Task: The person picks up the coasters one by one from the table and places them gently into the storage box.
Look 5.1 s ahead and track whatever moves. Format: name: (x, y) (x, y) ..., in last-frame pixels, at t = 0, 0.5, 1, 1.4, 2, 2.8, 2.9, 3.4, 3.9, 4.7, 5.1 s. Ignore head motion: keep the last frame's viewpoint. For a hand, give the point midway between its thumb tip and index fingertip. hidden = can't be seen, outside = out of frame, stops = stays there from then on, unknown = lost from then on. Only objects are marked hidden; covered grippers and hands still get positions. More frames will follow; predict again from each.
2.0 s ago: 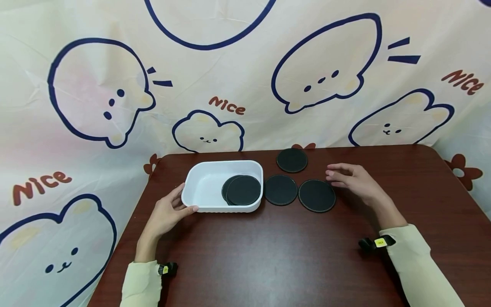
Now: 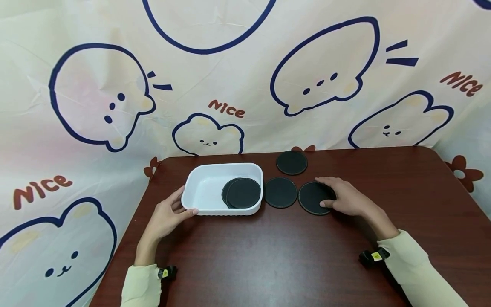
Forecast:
round black coaster: (317, 198) (317, 198) (318, 198) (321, 197) (325, 196) (323, 194) (322, 193) (316, 185) (304, 181) (284, 181) (270, 181)
right hand: (313, 191) (311, 192) (312, 190) (316, 187) (323, 185) (330, 184) (331, 183) (325, 177) (314, 173) (293, 173) (279, 173)

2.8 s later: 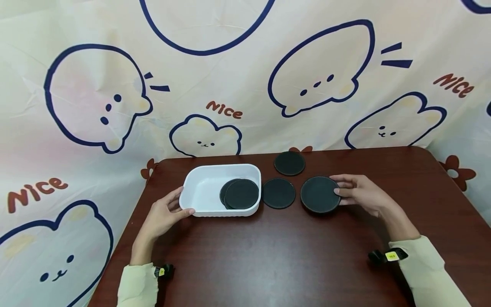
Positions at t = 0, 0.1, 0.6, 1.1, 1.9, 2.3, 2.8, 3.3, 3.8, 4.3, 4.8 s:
round black coaster: (321, 194) (320, 193) (314, 185) (302, 181) (282, 182) (268, 182) (253, 183) (241, 183) (233, 185) (234, 187) (234, 190)
right hand: (328, 184) (328, 183) (323, 177) (312, 173) (291, 173) (277, 173) (261, 175) (250, 174) (241, 175) (241, 176) (238, 179)

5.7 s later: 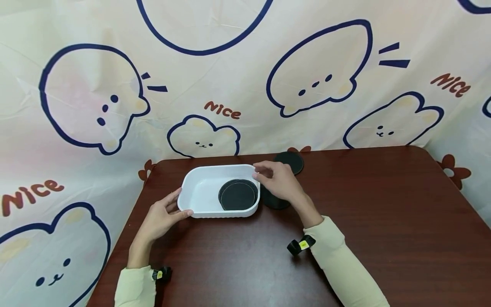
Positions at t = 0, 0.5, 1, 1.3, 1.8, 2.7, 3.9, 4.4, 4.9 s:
right hand: (248, 171) (267, 169) (279, 169) (284, 170) (281, 178) (272, 186) (274, 185) (274, 189) (280, 184)

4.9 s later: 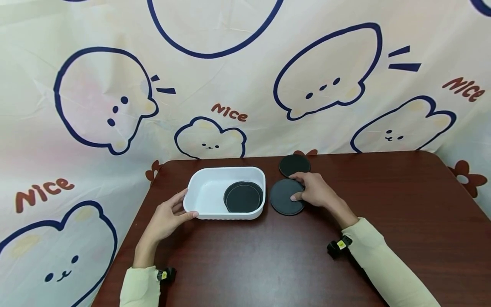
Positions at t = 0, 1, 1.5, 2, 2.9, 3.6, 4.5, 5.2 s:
round black coaster: (288, 197) (297, 188) (298, 184) (302, 184) (296, 182) (289, 183) (269, 185) (246, 186)
right hand: (285, 187) (302, 178) (306, 175) (310, 176) (306, 175) (299, 175) (279, 177) (256, 177)

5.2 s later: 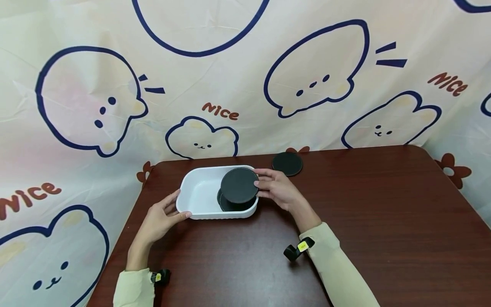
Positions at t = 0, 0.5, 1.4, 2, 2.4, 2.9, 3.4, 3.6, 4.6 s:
right hand: (249, 176) (244, 178) (239, 179) (245, 174) (257, 171) (281, 167) (299, 164) (302, 164) (294, 160)

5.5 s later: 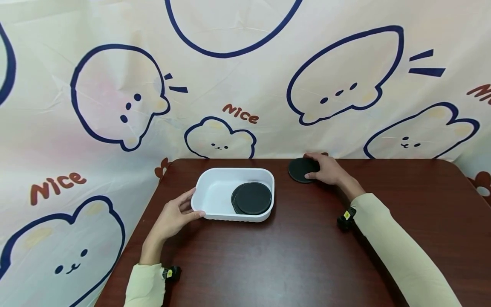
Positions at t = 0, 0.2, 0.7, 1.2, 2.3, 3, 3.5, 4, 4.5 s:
round black coaster: (304, 170) (305, 173) (310, 175) (315, 177) (318, 181) (323, 187) (322, 192) (318, 194) (313, 192)
right hand: (300, 165) (301, 167) (308, 167) (316, 167) (328, 174) (332, 179) (330, 184) (327, 185) (322, 184)

